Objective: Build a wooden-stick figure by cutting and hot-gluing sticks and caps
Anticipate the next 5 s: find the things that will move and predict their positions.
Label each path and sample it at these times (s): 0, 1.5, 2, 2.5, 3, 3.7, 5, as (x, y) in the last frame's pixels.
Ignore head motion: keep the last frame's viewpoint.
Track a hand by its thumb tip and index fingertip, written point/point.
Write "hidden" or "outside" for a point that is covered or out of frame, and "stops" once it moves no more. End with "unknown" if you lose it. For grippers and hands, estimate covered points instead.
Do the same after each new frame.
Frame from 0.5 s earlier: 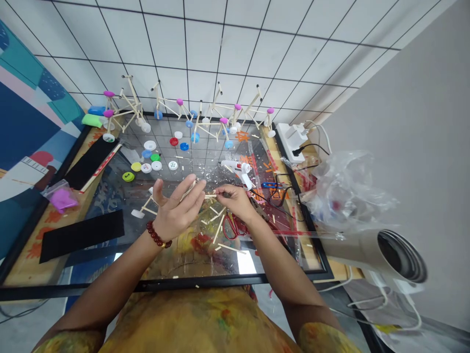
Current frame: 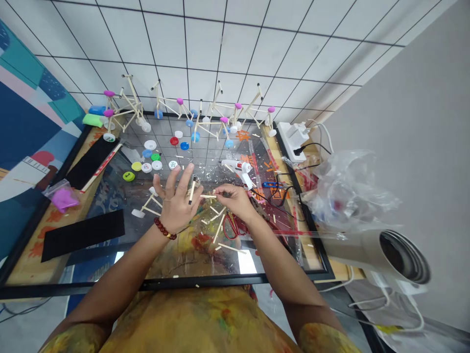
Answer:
right hand: (216, 195)/(213, 196) (217, 200)/(217, 199) (214, 207)/(214, 207) (221, 200)/(219, 199) (215, 205)/(224, 183) (221, 194)/(220, 194) (219, 192)/(221, 192)

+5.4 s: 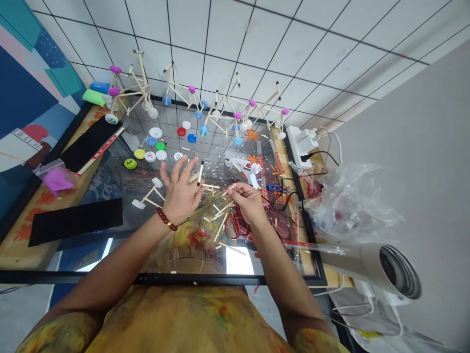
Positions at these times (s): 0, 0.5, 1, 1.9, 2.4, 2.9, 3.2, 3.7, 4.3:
wooden-stick figure with white cap and black-tipped arms: (202, 181) (202, 181) (202, 182) (202, 182) (202, 182) (201, 184) (199, 189) (195, 184) (193, 174)
short wooden stick: (228, 190) (222, 187) (224, 186) (218, 187) (218, 187) (217, 188) (218, 186) (218, 186) hidden
left hand: (205, 187)/(203, 187) (205, 186)/(202, 186) (205, 187)/(202, 185) (205, 187)/(202, 185) (205, 186)/(202, 188) (204, 195)/(202, 186) (202, 229)/(212, 228) (206, 198)/(214, 187) (205, 189)/(210, 186)
right hand: (228, 191)/(228, 191) (222, 188)/(221, 188) (225, 189)/(224, 189) (219, 188)/(217, 188) (218, 189)/(216, 189) (218, 190)/(216, 190) (219, 190)/(216, 189) (218, 190)/(216, 190) (215, 189)/(214, 190)

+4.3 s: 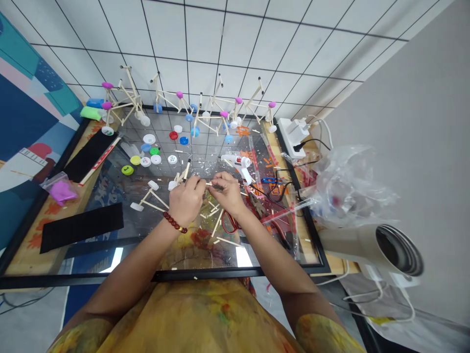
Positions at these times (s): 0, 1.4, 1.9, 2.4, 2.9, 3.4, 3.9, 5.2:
short wooden stick: hidden hidden hidden (207, 187) (213, 191) (210, 191) (210, 191) (211, 197)
left hand: (198, 187)/(204, 184) (197, 187)/(203, 182) (201, 205)/(205, 199) (200, 191)/(196, 188) (195, 182)/(194, 182) (194, 181)/(194, 182) (194, 183)/(194, 184) (199, 189)/(198, 186)
right hand: (209, 187)/(208, 188) (207, 189)/(206, 185) (206, 187)/(206, 186) (205, 189)/(206, 192) (217, 191)/(215, 193) (214, 195)/(209, 192) (213, 195)/(212, 196) (209, 208)/(207, 194)

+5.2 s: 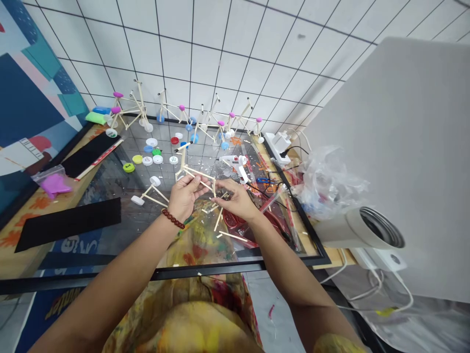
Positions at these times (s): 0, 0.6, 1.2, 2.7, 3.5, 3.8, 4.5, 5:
wooden-stick figure with white cap and black-tipped arms: (188, 169) (188, 172) (187, 173) (190, 181) (195, 179) (193, 174) (193, 175) (194, 179)
short wooden stick: (214, 188) (215, 189) (212, 186) (227, 192) hidden hidden (212, 189) (212, 192)
left hand: (204, 176)/(202, 177) (205, 178)/(203, 180) (203, 177)/(200, 180) (207, 190)/(202, 189) (205, 191)/(206, 193) (184, 178)/(173, 155) (193, 178)/(194, 172) (196, 181)/(195, 173)
right hand: (212, 199)/(210, 185) (209, 196)/(212, 186) (206, 199)/(210, 178) (244, 179)/(229, 190) (207, 183)/(207, 186) (205, 180)/(207, 183) (209, 200)/(209, 186) (211, 199)/(209, 188)

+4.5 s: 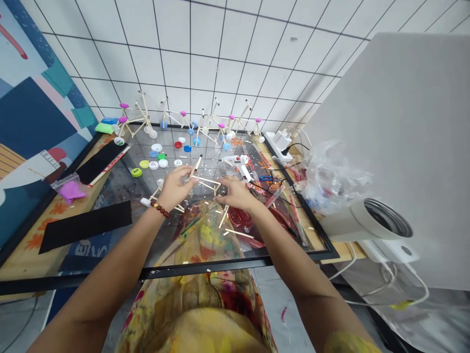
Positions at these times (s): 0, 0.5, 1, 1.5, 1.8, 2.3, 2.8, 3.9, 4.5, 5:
wooden-stick figure with white cap and black-tipped arms: (198, 176) (198, 180) (196, 179) (193, 178) (204, 166) (201, 169) (197, 173) stops
left hand: (198, 179)/(198, 173) (201, 182)/(200, 174) (201, 181)/(199, 180) (210, 200)/(209, 188) (210, 187)/(203, 180) (210, 180)/(209, 184) (210, 183)/(208, 183) stops
right hand: (214, 200)/(213, 186) (216, 199)/(213, 188) (217, 191)/(216, 189) (216, 190)/(215, 195) (217, 192)/(215, 195) (218, 192)/(217, 195) (217, 190)/(218, 194) (218, 192)/(218, 196) (224, 188)/(225, 192) (223, 187)/(223, 191)

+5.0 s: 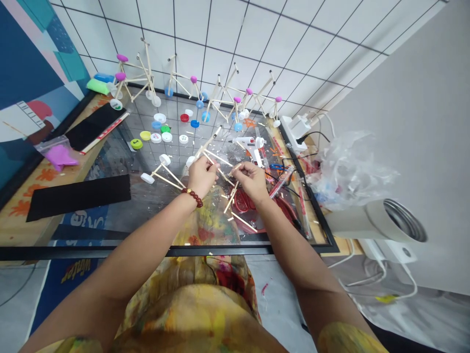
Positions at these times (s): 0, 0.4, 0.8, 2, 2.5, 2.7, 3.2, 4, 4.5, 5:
wooden-stick figure with white cap and black-tipped arms: (206, 151) (201, 150) (199, 146) (192, 141) stops
left hand: (219, 166)/(217, 166) (217, 161)/(215, 163) (220, 157)/(215, 159) (219, 164)/(218, 163) (227, 167)/(226, 164) (228, 170)/(226, 171) (226, 171)/(228, 169) (224, 172)/(227, 172) (228, 170)/(228, 170) (221, 162)/(223, 160)
right hand: (233, 169)/(232, 174) (226, 177)/(231, 173) (227, 173)/(228, 179) (230, 171)/(231, 175) (231, 171)/(232, 174) (228, 173)/(228, 173) (228, 173)/(229, 176) (229, 175)/(229, 178) (229, 173)/(229, 178) (237, 168)/(232, 175)

